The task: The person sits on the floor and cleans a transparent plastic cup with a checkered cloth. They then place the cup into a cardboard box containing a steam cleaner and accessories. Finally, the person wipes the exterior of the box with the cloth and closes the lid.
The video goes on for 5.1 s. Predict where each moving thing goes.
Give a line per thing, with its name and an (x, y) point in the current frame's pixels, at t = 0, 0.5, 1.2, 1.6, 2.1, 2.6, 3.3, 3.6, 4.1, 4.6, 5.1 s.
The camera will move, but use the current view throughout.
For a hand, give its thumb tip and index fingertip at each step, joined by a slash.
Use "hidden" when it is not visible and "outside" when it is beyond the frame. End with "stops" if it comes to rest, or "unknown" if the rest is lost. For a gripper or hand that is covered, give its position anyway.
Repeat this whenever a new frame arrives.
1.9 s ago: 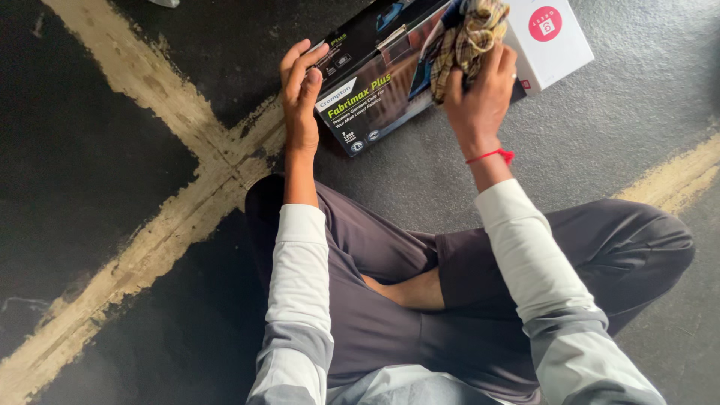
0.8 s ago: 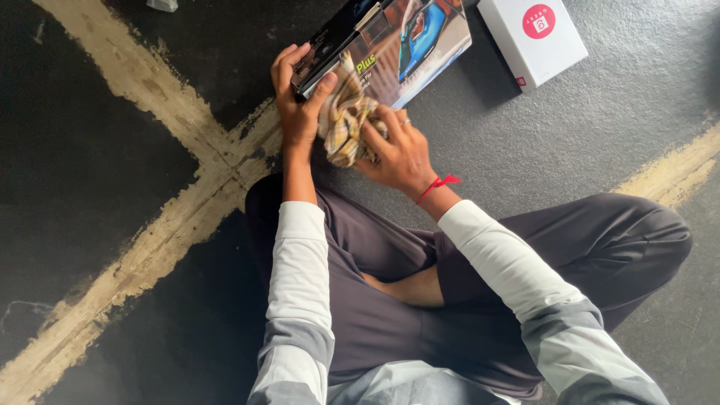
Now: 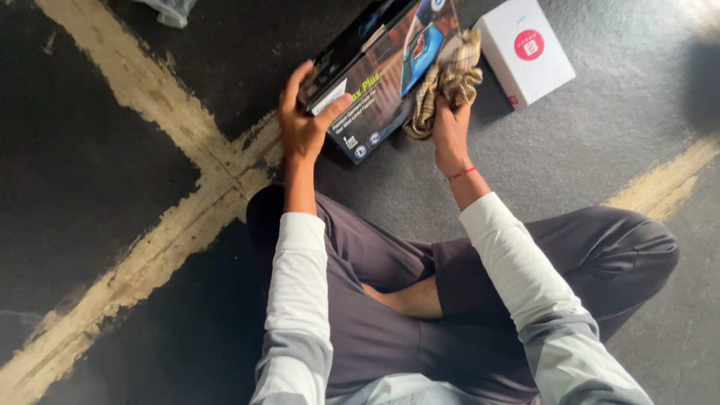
black Fabrimax Plus cardboard box: (382, 73) (399, 68) (440, 74) (469, 92) (471, 89) (458, 76) (366, 43) (419, 62) (454, 72) (419, 68) (431, 69)
yellow checkered cloth: (446, 81) (494, 47) (474, 110) (578, 62) (580, 68) (562, 66) (396, 121) (487, 70) (505, 88) (409, 156) (478, 110)
left hand: (345, 101)/(307, 63) (340, 100)/(330, 85) (360, 122)/(346, 96) (381, 145)/(361, 91) (384, 146)/(365, 89) (361, 120)/(373, 110) (308, 111)/(323, 91) (342, 115)/(344, 93) (367, 126)/(349, 91) (350, 118)/(326, 85) (380, 128)/(341, 80)
right hand: (442, 94)/(451, 77) (485, 58)/(487, 43) (460, 121)/(447, 116) (577, 65)/(545, 40) (588, 73)/(558, 49) (530, 90)/(553, 63) (385, 158)/(409, 105) (475, 96)/(499, 61) (515, 75)/(486, 68) (421, 126)/(395, 125) (500, 85)/(471, 73)

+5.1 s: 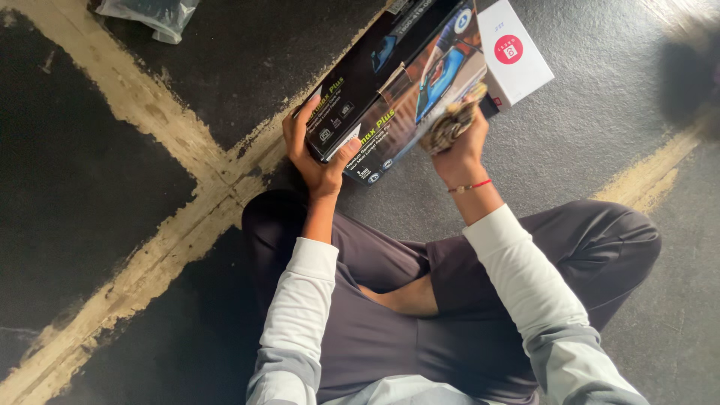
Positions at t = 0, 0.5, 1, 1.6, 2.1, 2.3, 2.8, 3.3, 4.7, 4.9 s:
black Fabrimax Plus cardboard box: (394, 85) (412, 111) (412, 101) (442, 129) (458, 121) (449, 138) (449, 138) (442, 133) stops
yellow checkered cloth: (453, 121) (518, 58) (526, 46) (474, 55) (394, 110) (373, 114) (385, 131) (354, 118) (348, 112) (343, 123)
left hand: (357, 142)/(318, 97) (345, 159)/(327, 103) (365, 151)/(333, 101) (405, 168)/(387, 116) (391, 149)/(370, 89) (378, 145)/(330, 96) (390, 141)/(389, 105) (330, 115)/(341, 106) (339, 119)/(340, 101) (334, 120)/(343, 108)
right hand: (471, 97)/(444, 87) (521, 72)/(504, 70) (523, 63)/(511, 63) (499, 92)/(508, 73) (395, 142)/(397, 96) (401, 150)/(402, 93) (427, 145)/(424, 98) (422, 124)/(434, 86) stops

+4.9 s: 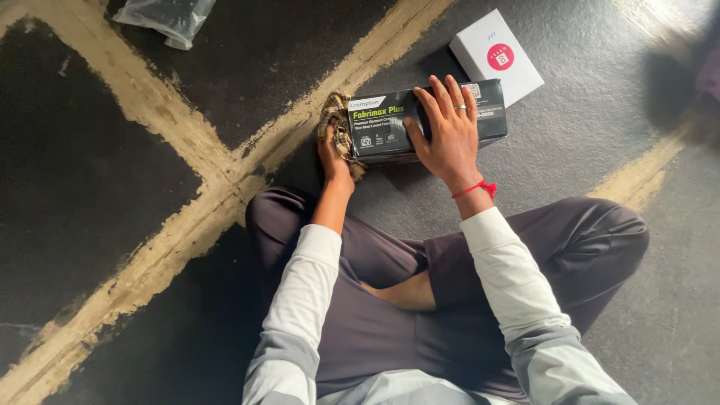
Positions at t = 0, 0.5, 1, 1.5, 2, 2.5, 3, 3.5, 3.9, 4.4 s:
black Fabrimax Plus cardboard box: (425, 120) (421, 119) (419, 120) (419, 119) (410, 124) (416, 132) (425, 141) (424, 142) (423, 137) (423, 129)
yellow checkered cloth: (338, 129) (338, 140) (339, 149) (345, 142) (341, 131) (338, 134) (333, 134) (309, 147) stops
left hand: (329, 125)/(337, 116) (334, 134)/(323, 127) (347, 140)/(335, 119) (332, 125)/(333, 121) (337, 126)/(335, 111) (340, 148)/(327, 125) (349, 133)/(324, 106) (376, 142)/(340, 106) (376, 140)/(346, 105) (379, 140)/(351, 121)
right hand: (407, 119)/(418, 87) (407, 118)/(417, 87) (406, 118)/(416, 88) (407, 120)/(417, 88) (394, 172)/(410, 88) (412, 171)/(404, 91) (409, 174)/(404, 96) (419, 136)/(431, 89) (465, 107)/(473, 85) (468, 98)/(492, 105)

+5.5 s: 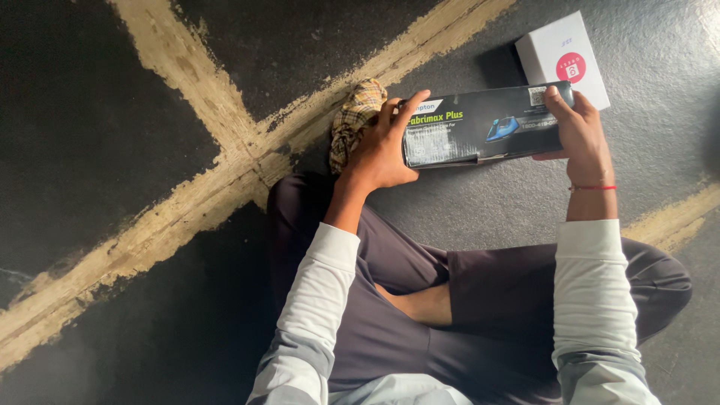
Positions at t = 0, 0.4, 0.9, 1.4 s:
black Fabrimax Plus cardboard box: (486, 125) (490, 112) (450, 53) (370, 25)
left hand: (411, 175)/(425, 92) (425, 166)/(411, 84) (398, 131)/(347, 71) (364, 108)/(290, 68)
right hand: (551, 87)/(557, 90) (565, 82)/(557, 83) (553, 71)/(550, 66) (445, 117)/(449, 91)

